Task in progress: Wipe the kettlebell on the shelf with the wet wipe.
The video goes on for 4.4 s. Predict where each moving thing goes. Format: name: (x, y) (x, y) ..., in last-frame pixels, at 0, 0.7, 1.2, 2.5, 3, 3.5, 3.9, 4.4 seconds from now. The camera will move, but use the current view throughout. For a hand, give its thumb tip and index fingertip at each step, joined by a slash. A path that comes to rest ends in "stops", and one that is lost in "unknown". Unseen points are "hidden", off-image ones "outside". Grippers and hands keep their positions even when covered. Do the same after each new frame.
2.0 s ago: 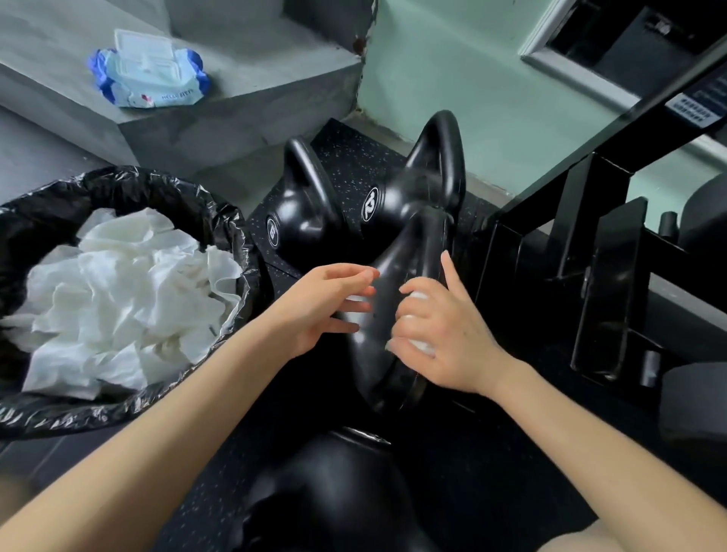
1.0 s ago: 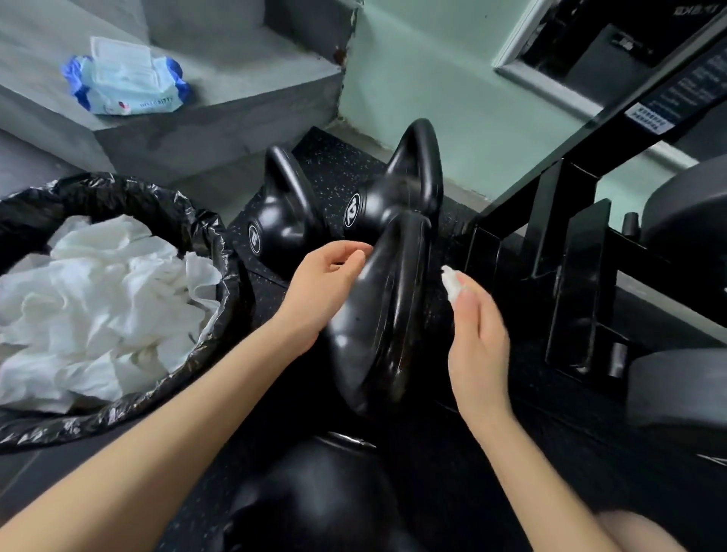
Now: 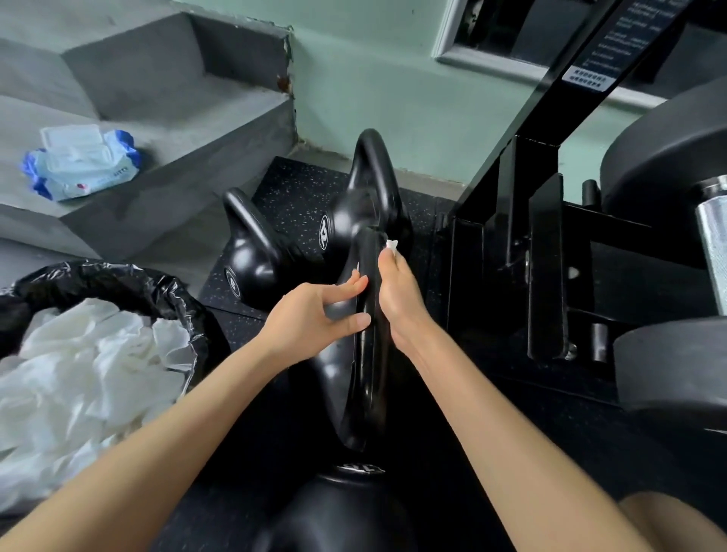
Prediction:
white wet wipe: (392, 247) (385, 359) (386, 369) (378, 324) (367, 259) (357, 266) (354, 285) (357, 335)
left hand: (371, 319)/(368, 273) (367, 321)/(364, 278) (370, 318)/(365, 273) (372, 315)/(364, 282) (373, 261)/(377, 266) (370, 265)/(365, 251) (357, 270)/(396, 294) (378, 362)/(356, 312)
right hand: (381, 250)/(379, 246) (364, 382)/(390, 333) (349, 390)/(387, 340) (390, 305)/(389, 276) (381, 239)/(375, 239) (379, 248)/(386, 240) stops

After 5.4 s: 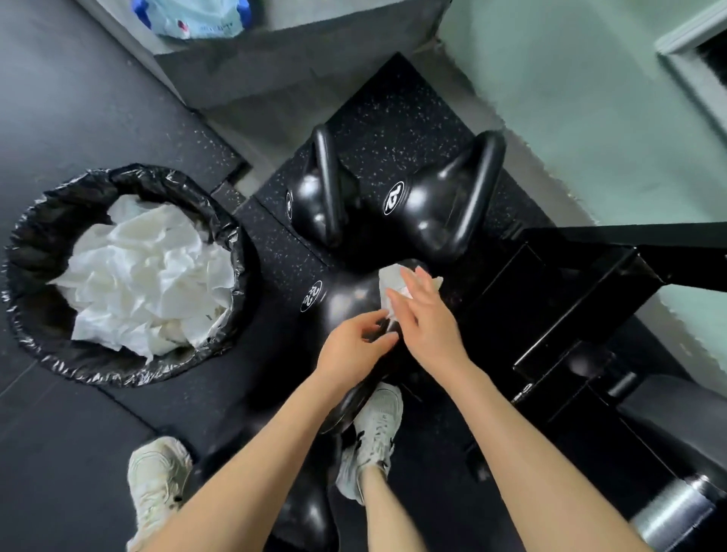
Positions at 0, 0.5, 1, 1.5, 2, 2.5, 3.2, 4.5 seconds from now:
white wet wipe: (398, 286) (394, 280) (390, 265) (410, 295) (314, 450) (313, 442) (322, 425) (330, 423)
left hand: (397, 335)/(394, 308) (395, 340)/(391, 302) (394, 340)/(390, 305) (303, 378)/(328, 354) (278, 421)/(290, 402) (290, 433)/(292, 450) (309, 431)/(325, 421) (320, 418)/(338, 403)
right hand: (390, 300)/(380, 298) (399, 271)/(385, 276) (390, 275)/(376, 268) (398, 335)/(387, 296) (322, 427)/(317, 443) (302, 399)/(296, 402) (317, 402)/(314, 408) (334, 404)/(335, 410)

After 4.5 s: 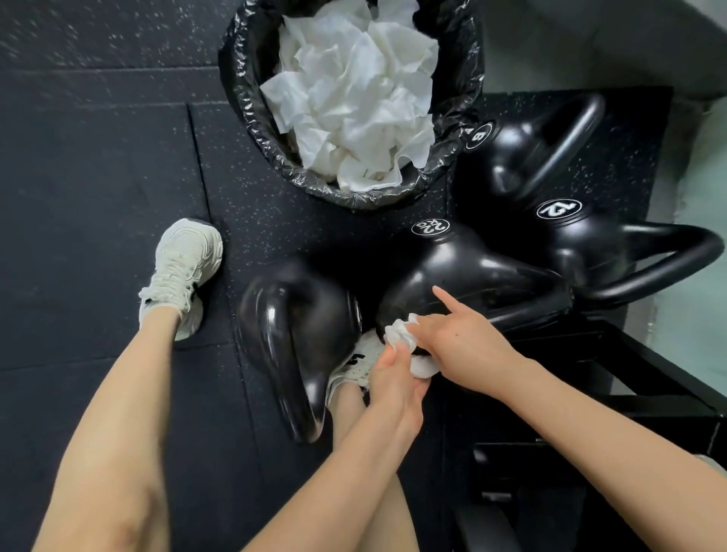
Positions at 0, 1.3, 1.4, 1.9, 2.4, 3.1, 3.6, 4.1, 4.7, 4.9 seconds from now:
white wet wipe: (407, 343) (680, 308) (670, 306) (650, 271) (660, 271) (705, 249) (675, 263) (634, 286) (595, 296) (607, 296)
left hand: (406, 334)/(418, 333) (684, 271)/(681, 259) (676, 272)/(682, 266) (656, 255)/(634, 245) (669, 260)/(639, 248) (693, 256)/(672, 270) (666, 270)/(645, 281) (621, 291)/(603, 300) (593, 302)/(592, 299) (606, 301)/(602, 304)
right hand: (430, 333)/(416, 336) (674, 343)/(691, 353) (672, 342)/(676, 346) (658, 274)/(638, 277) (674, 275)/(679, 276) (693, 257)/(674, 262) (672, 273)/(668, 265) (641, 293)/(636, 288) (580, 296)/(589, 295) (587, 297)/(601, 290)

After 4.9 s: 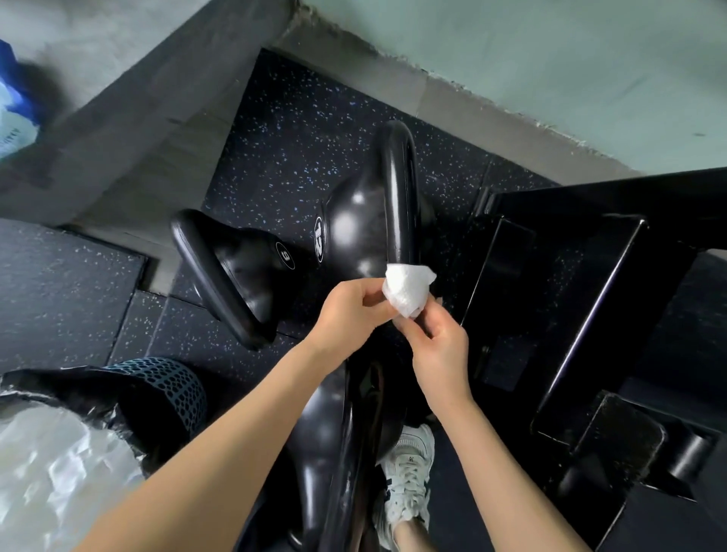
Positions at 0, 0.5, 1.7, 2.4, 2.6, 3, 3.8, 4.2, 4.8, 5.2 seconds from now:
white wet wipe: (408, 288) (401, 169) (379, 110) (417, 135) (399, 152) (410, 225) (400, 216) (404, 285) (378, 222) (395, 216)
left hand: (408, 301)/(412, 301) (403, 195)/(393, 193) (420, 208)/(381, 161) (423, 208)/(379, 162) (423, 203)/(379, 158) (369, 227)/(369, 178) (358, 199)/(411, 159) (347, 209)/(408, 169) (366, 214)/(355, 195) (386, 207)/(415, 218)
right hand: (396, 313)/(400, 285) (400, 199)/(400, 205) (368, 113)/(358, 124) (431, 119)/(438, 101) (411, 127)/(420, 119) (410, 214)/(394, 209) (392, 195)/(392, 205) (393, 288)/(405, 272) (398, 222)/(388, 195) (395, 234)/(392, 217)

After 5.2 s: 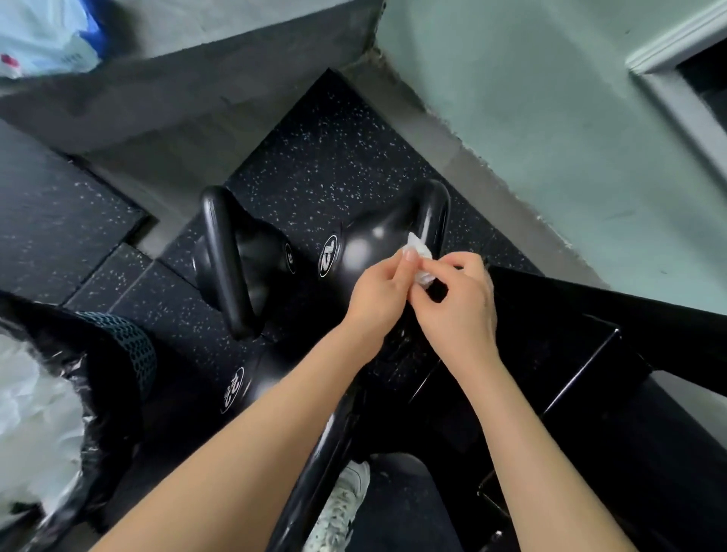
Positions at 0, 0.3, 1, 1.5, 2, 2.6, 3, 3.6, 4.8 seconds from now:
white wet wipe: (419, 259) (420, 242) (435, 223) (413, 267) (393, 290) (211, 255) (230, 287) (222, 273) (229, 291)
left hand: (416, 250)/(436, 267) (438, 232)/(433, 260) (438, 197)/(438, 239) (429, 270)/(422, 284) (394, 304)/(384, 316) (211, 229)/(243, 279) (191, 209)/(190, 184) (218, 205)/(217, 190) (211, 234)/(212, 232)
right hand: (414, 275)/(414, 259) (438, 253)/(447, 245) (428, 274)/(430, 267) (423, 277)/(421, 275) (424, 269)/(432, 268) (212, 276)/(216, 262) (223, 283)/(232, 288) (224, 279)/(232, 245) (231, 282)/(239, 259)

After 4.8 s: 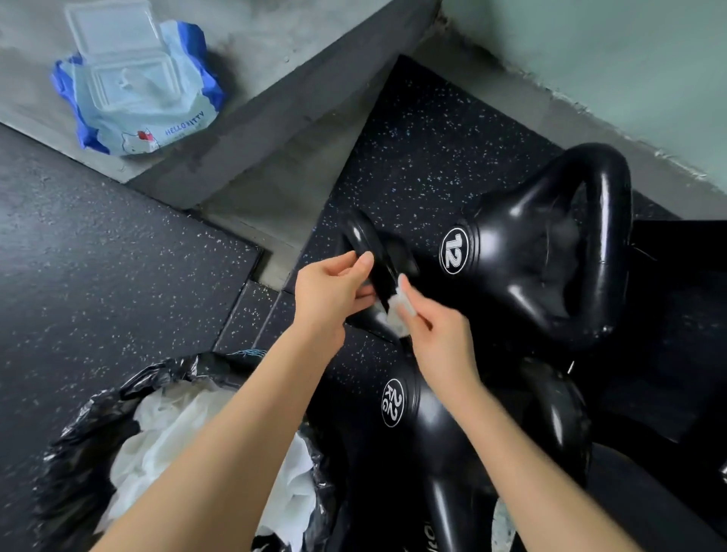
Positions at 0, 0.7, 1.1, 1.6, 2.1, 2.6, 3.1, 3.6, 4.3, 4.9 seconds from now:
white wet wipe: (396, 311) (398, 301) (342, 214) (345, 217) (380, 267) (373, 280) (368, 246) (403, 328) (411, 331) (414, 310)
left hand: (372, 258)/(362, 255) (380, 255)/(371, 251) (311, 269)/(322, 246) (308, 295)/(325, 270) (330, 302)/(347, 271) (396, 288)/(386, 269) (372, 247)/(377, 237) (409, 335)/(414, 314) (419, 337)/(414, 332) (392, 264)/(382, 269)
right hand: (398, 302)/(396, 276) (403, 282)/(400, 316) (344, 197)/(345, 215) (358, 248)/(345, 230) (374, 327)/(373, 295) (402, 296)/(405, 270) (383, 255)/(378, 240) (420, 349)/(417, 322) (373, 263)/(391, 277) (412, 214)/(397, 232)

